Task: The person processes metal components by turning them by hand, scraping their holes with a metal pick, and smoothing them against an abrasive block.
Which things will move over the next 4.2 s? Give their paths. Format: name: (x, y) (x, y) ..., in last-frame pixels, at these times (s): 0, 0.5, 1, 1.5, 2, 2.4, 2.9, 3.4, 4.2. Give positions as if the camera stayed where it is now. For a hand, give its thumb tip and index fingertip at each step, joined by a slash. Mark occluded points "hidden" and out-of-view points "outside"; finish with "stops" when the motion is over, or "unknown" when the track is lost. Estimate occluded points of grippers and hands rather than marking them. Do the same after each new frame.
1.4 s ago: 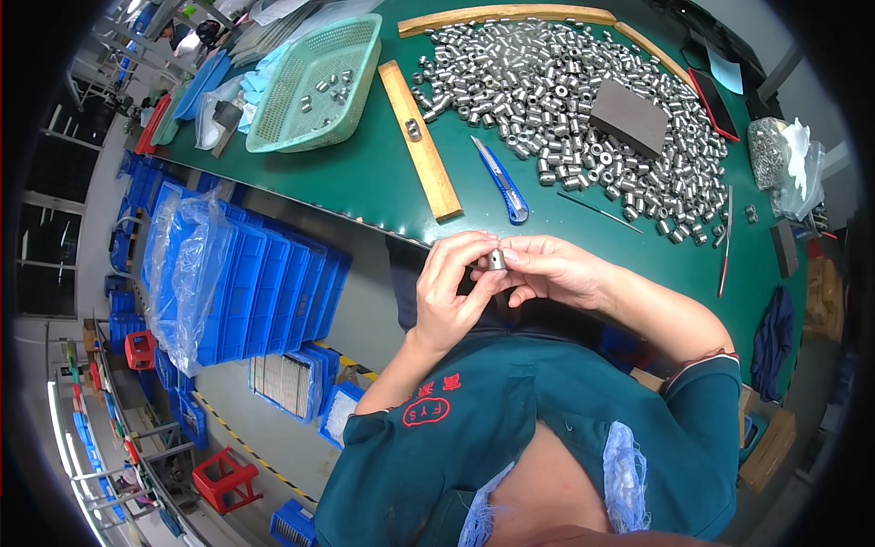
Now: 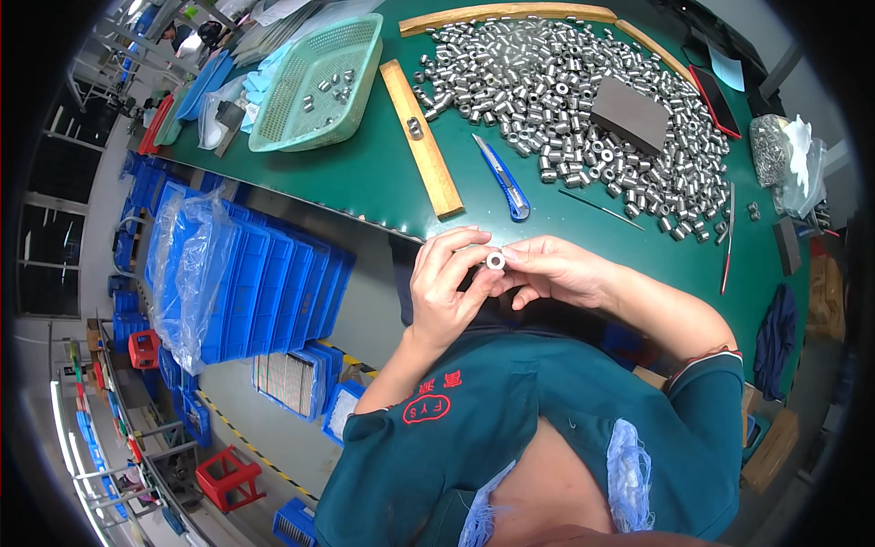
small steel cylindrical bushing: (495, 260) (497, 257) (500, 256) (428, 181) hidden hidden hidden hidden hidden
small steel cylindrical bushing: (416, 133) (416, 133) (416, 133) (416, 133) (416, 133) (450, 172) (502, 237) (501, 258) (498, 259)
left hand: (501, 271)/(489, 252) (502, 269)/(491, 244) (509, 265)/(494, 242) (437, 186)/(420, 169) (329, 104)/(321, 103) (424, 130)/(395, 138) (502, 246)/(493, 221) (501, 274)/(494, 242) (497, 274)/(490, 244)

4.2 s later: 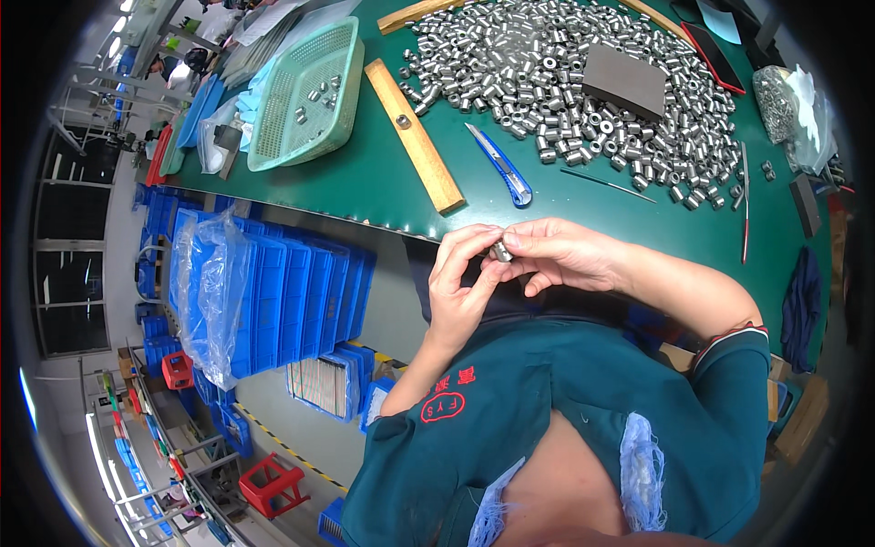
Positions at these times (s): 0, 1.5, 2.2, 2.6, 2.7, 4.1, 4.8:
thin green-handled metal pick: (608, 185) (553, 177) (559, 228) (587, 212) (578, 209) (557, 228) (559, 208)
left hand: (506, 263)/(495, 234) (495, 259)/(488, 229) (506, 266)/(497, 239) (511, 266)/(502, 239) (514, 267)/(504, 237) (504, 265)/(499, 235) (505, 255)/(513, 239)
right hand: (506, 234)/(487, 254) (558, 186)/(556, 169) (545, 245)/(544, 231) (563, 231)/(563, 211) (560, 229)/(561, 205) (541, 243)/(535, 224) (550, 222)/(545, 199)

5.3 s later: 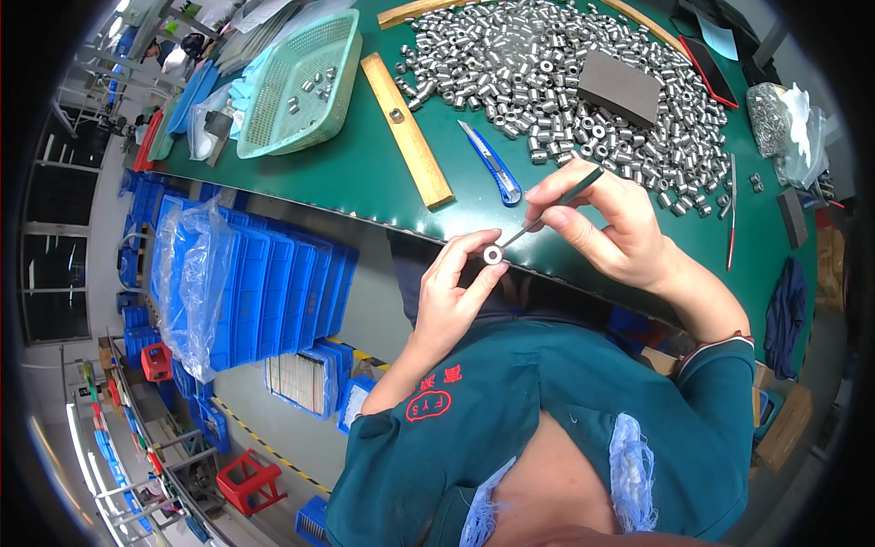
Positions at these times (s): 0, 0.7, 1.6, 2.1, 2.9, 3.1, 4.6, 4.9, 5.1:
thin green-handled metal pick: (554, 208) (533, 257) (519, 266) (551, 187) (585, 185) stops
right hand: (547, 219)/(532, 191) (522, 266)/(514, 254) (520, 265)/(512, 257) (564, 194)/(558, 180) (500, 255)/(486, 264) (500, 259)/(484, 256) (499, 264)/(489, 264) stops

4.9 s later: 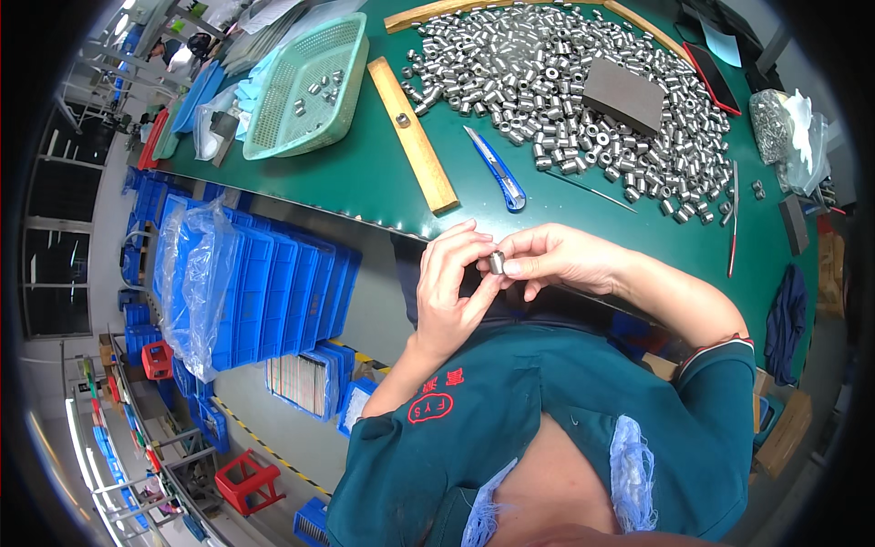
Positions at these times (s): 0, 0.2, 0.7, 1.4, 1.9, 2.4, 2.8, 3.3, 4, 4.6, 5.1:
small steel cylindrical bushing: (496, 263) (501, 262) (493, 249) (510, 244) (507, 245) (489, 229) (486, 223) hidden hidden hidden (474, 219)
dark grey abrasive block: (623, 96) (623, 96) (623, 96) (623, 96) (623, 96) (619, 93) (551, 120) (486, 250) (492, 228) (497, 213) (519, 170)
left hand: (498, 273)/(488, 247) (499, 275)/(491, 247) (494, 261)/(489, 234) (508, 256)/(499, 230) (515, 259)/(501, 231) (494, 243)/(485, 213) (493, 236)/(484, 209) (490, 240)/(478, 217) (495, 240)/(479, 215) (496, 242)/(482, 221) (481, 229)/(465, 204)
right hand: (502, 267)/(489, 270) (500, 270)/(490, 271) (575, 138)/(579, 94) (509, 259)/(504, 254) (513, 241)/(498, 252) (616, 122)/(611, 76) (575, 165)/(556, 105) (534, 274)/(486, 252) (534, 257)/(496, 234) (529, 248)/(493, 212) (546, 215)/(518, 168)

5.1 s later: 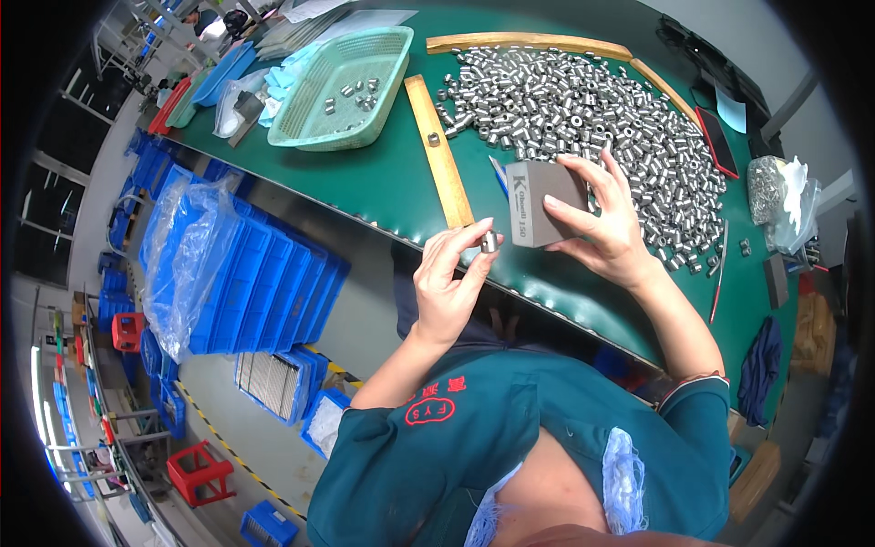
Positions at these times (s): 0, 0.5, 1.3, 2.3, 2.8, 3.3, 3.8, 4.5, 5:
dark grey abrasive block: (547, 202) (527, 239) (531, 228) (514, 256) (524, 242) (545, 205) (534, 216) (529, 230) (545, 205)
left hand: (494, 253)/(484, 227) (499, 262)/(492, 238) (497, 264)/(488, 241) (499, 266)/(495, 243) (498, 266)/(492, 238) (490, 256)/(488, 231) (493, 266)/(485, 241) (499, 263)/(489, 234) (495, 260)/(487, 233)
right hand: (554, 249)/(540, 201) (541, 271)/(518, 240) (542, 262)/(526, 229) (530, 294)/(505, 262) (533, 280)/(514, 241) (550, 246)/(534, 203) (541, 256)/(526, 214) (535, 272)/(521, 227) (550, 245)/(536, 204)

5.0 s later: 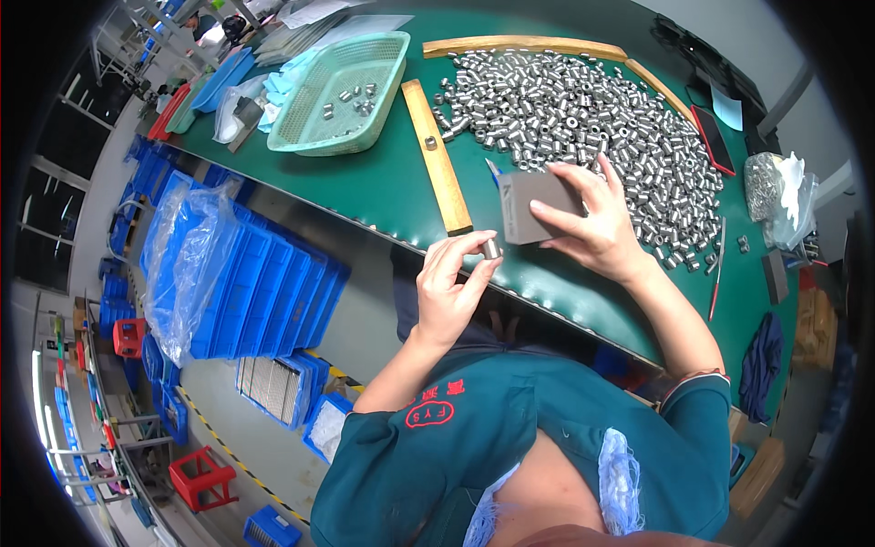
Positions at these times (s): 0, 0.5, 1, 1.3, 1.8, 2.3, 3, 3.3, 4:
small steel cylindrical bushing: (491, 249) (486, 247) (482, 245) (488, 241) (484, 243) (479, 245) (474, 244) (482, 244) (518, 255)
dark grey abrasive block: (541, 206) (523, 234) (580, 153) (569, 167) (530, 218) (554, 195) (556, 193) (611, 141) (632, 149)
left hand: (493, 262)/(485, 235) (493, 268)/(483, 245) (488, 256)/(479, 228) (495, 255)/(488, 225) (495, 253)/(486, 230) (484, 252)/(476, 225) (482, 252)/(471, 225) (485, 254)/(475, 223) (516, 267)/(513, 239)
right hand: (548, 246)/(533, 206) (535, 272)/(516, 234) (584, 192)/(572, 147) (570, 216)/(563, 162) (536, 269)/(518, 220) (557, 236)/(538, 195) (555, 232)/(539, 188) (603, 173)/(603, 129) (527, 250)/(509, 266)

